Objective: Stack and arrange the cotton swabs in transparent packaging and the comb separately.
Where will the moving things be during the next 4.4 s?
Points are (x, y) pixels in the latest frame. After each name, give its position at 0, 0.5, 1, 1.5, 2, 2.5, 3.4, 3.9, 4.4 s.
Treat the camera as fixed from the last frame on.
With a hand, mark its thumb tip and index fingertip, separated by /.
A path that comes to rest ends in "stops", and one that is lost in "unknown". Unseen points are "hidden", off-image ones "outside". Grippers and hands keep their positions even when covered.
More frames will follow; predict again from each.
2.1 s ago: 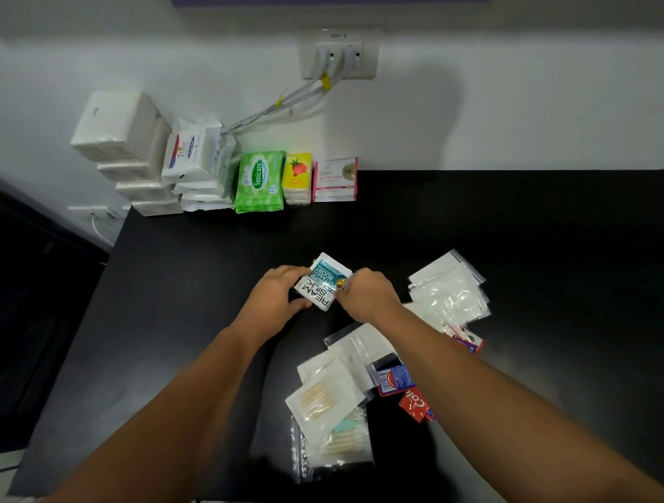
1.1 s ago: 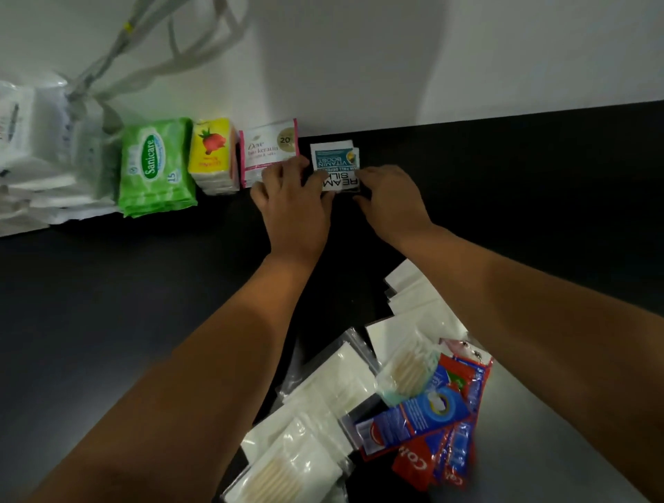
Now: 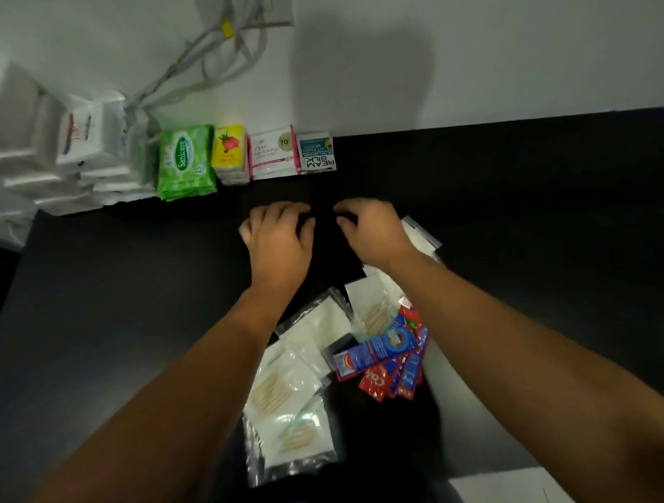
clear cotton swab packet: (278, 389) (282, 390) (233, 340) (204, 347) (173, 390) (173, 390) hidden hidden hidden
clear cotton swab packet: (290, 358) (287, 366) (283, 377) (264, 388) (138, 377) (122, 389) (50, 458) (50, 458) hidden
clear cotton swab packet: (316, 325) (316, 325) (316, 325) (316, 325) (316, 325) (316, 325) (302, 306) (216, 323) (197, 334)
left hand: (308, 223)/(304, 213) (291, 396)/(277, 346) (219, 345)/(217, 334) (205, 341)/(191, 316) (202, 329)/(202, 327) (201, 332)/(189, 308) (297, 314)/(291, 308) (208, 332)/(196, 325) (201, 336)/(195, 319)
right hand: (342, 218)/(335, 208) (299, 359)/(302, 332) (302, 369)/(327, 339) (290, 367)/(328, 331) (234, 315)/(248, 299) (245, 338)/(249, 327) (311, 322)/(328, 335) (247, 326)/(249, 339) (240, 333)/(240, 335)

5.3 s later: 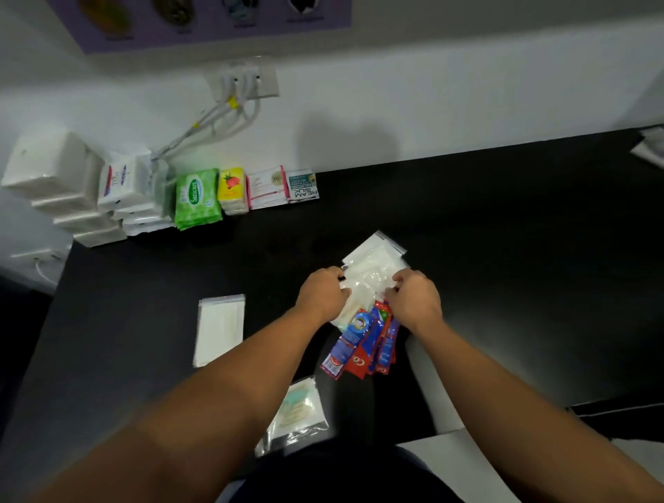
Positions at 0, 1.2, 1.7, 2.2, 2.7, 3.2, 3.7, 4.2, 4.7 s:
clear cotton swab packet: (365, 282) (216, 303) (209, 332) (220, 339) (220, 339) (220, 339) (220, 339) hidden hidden
clear cotton swab packet: (376, 264) (376, 264) (376, 264) (376, 264) (378, 267) (351, 246) (265, 279) (203, 333) (201, 333)
left hand: (349, 290)/(342, 276) (213, 307)/(204, 305) (209, 336)/(204, 325) (237, 290)/(225, 270) (365, 274)/(356, 254) (342, 255)/(342, 253) (255, 287)/(255, 284) (194, 338)/(186, 340) (192, 324)/(197, 329)
right hand: (387, 287)/(395, 279) (240, 309)/(244, 311) (238, 327)/(239, 324) (270, 299)/(276, 293) (391, 278)/(409, 261) (385, 256)/(399, 250) (285, 292)/(286, 292) (230, 338)/(236, 336) (227, 325)/(233, 319)

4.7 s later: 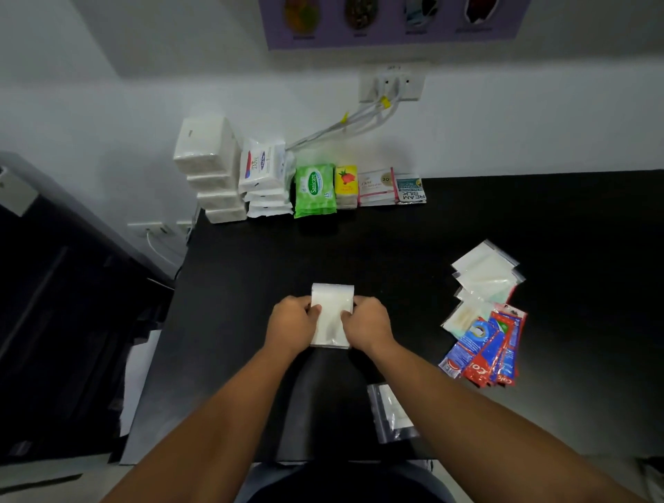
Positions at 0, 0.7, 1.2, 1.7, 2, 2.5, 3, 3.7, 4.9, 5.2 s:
clear cotton swab packet: (332, 314) (346, 305) (346, 305) (346, 305) (346, 305) hidden hidden hidden hidden hidden
clear cotton swab packet: (490, 278) (495, 274) (488, 274) (457, 253) (386, 281) (329, 311) (330, 315) (321, 313) stops
clear cotton swab packet: (482, 258) (482, 258) (482, 258) (482, 258) (482, 258) (482, 258) (482, 258) (482, 258) (470, 244) (437, 236)
left hand: (316, 305)/(316, 311) (445, 279)/(437, 269) (488, 280)/(472, 262) (454, 264)/(456, 261) (373, 291)/(378, 288) (311, 313)/(310, 309) (309, 317)/(310, 321) (383, 279)/(378, 271) (466, 252)/(457, 246) (440, 250)/(435, 243)
right hand: (346, 311)/(347, 307) (468, 287)/(467, 278) (513, 286)/(514, 281) (480, 274)/(477, 279) (417, 306)/(413, 308) (346, 324)/(348, 327) (346, 319)/(349, 325) (409, 288)/(406, 286) (492, 237)/(487, 232) (456, 228)/(453, 222)

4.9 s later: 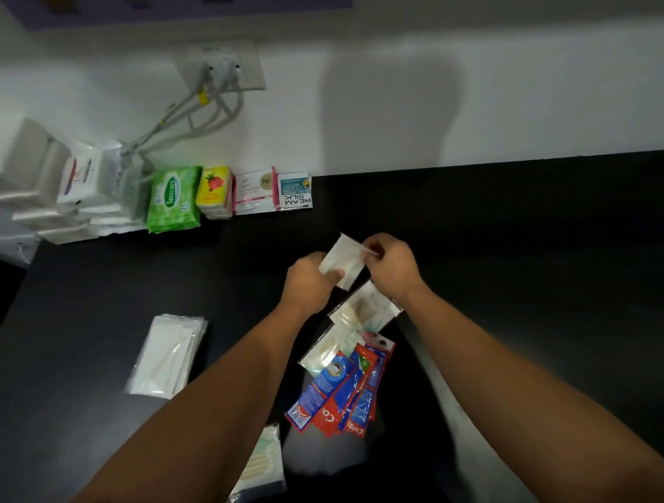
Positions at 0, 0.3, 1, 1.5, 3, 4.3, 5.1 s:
clear cotton swab packet: (347, 260) (290, 260) (167, 356) (157, 359) (319, 230) (331, 192) (331, 192)
left hand: (340, 271)/(333, 263) (289, 279)/(286, 270) (149, 360)/(138, 359) (158, 397)/(148, 326) (319, 257)/(310, 220) (337, 237)/(324, 214) (333, 339)/(327, 327)
right hand: (366, 254)/(362, 248) (307, 252)/(307, 244) (188, 350)/(193, 340) (175, 356)/(192, 324) (334, 248)/(325, 237) (367, 225)/(372, 203) (375, 306)/(390, 286)

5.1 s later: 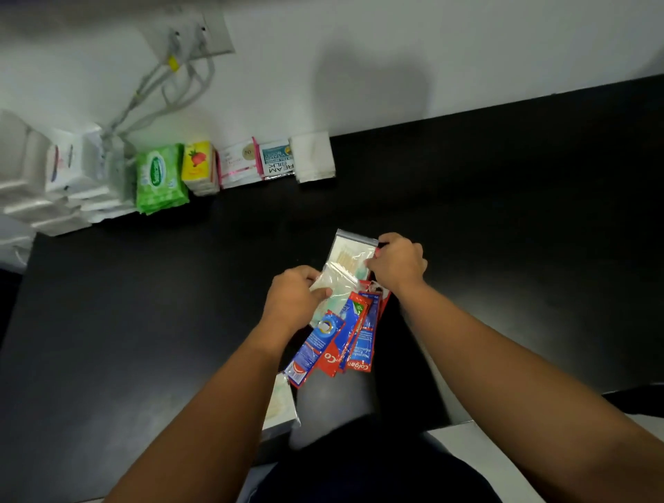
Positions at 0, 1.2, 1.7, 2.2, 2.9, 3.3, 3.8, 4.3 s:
clear packet with swabs and green comb: (279, 407) (279, 407) (259, 415) (224, 352) (287, 270) (283, 270) (344, 204) (361, 198)
clear packet with swabs and green comb: (332, 295) (283, 279) (273, 288) (273, 288) (287, 302) hidden hidden hidden
clear packet with swabs and green comb: (351, 256) (284, 271) (273, 281) (273, 281) hidden hidden hidden hidden
left hand: (329, 291)/(323, 281) (270, 267)/(260, 258) (236, 415)/(244, 371) (212, 349)/(202, 341) (277, 276)/(266, 270) (275, 269)/(275, 274) (336, 205)/(338, 200) (358, 222)/(348, 202)
right hand: (366, 258)/(379, 238) (307, 267)/(302, 262) (261, 414)/(257, 365) (243, 360)/(246, 354) (300, 276)/(313, 275) (300, 285)/(305, 277) (357, 210)/(357, 202) (365, 241)/(375, 201)

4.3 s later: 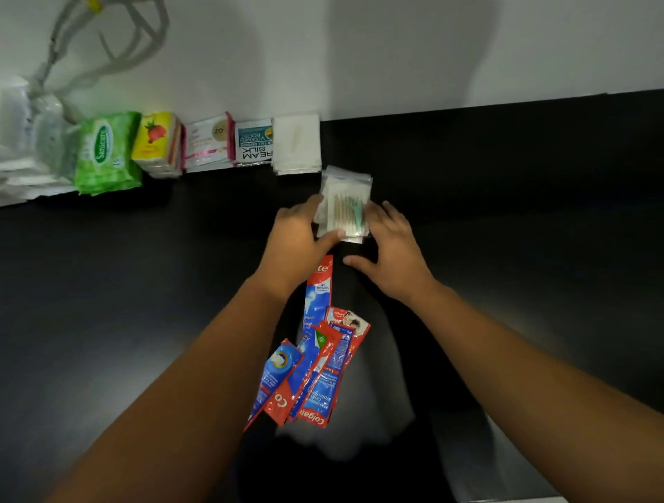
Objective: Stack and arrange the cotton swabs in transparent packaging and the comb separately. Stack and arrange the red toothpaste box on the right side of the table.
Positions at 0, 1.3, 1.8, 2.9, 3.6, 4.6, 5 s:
clear packet with swabs and green comb: (345, 204) (348, 150) (343, 142) stops
blue toothpaste sachet: (272, 380) (272, 380) (272, 380) (258, 388) (311, 365) (276, 304) (303, 285)
red and blue Colgate sachet: (300, 373) (300, 373) (300, 373) (300, 373) (299, 381) (283, 323) (312, 298)
blue and red Colgate sachets: (329, 371) (329, 371) (329, 371) (329, 372) (335, 364) (327, 344) (363, 303)
left hand: (339, 233)/(330, 206) (337, 195)/(336, 178) (334, 197)/(326, 177) (273, 383)/(264, 358) (316, 372)/(299, 337) (286, 300)/(283, 298) (312, 281)/(306, 275)
right hand: (346, 256)/(366, 207) (355, 175)/(361, 147) (343, 164)/(352, 139) (338, 328)/(370, 297) (337, 369)/(344, 376) (304, 349)/(355, 326) (371, 332)/(392, 309)

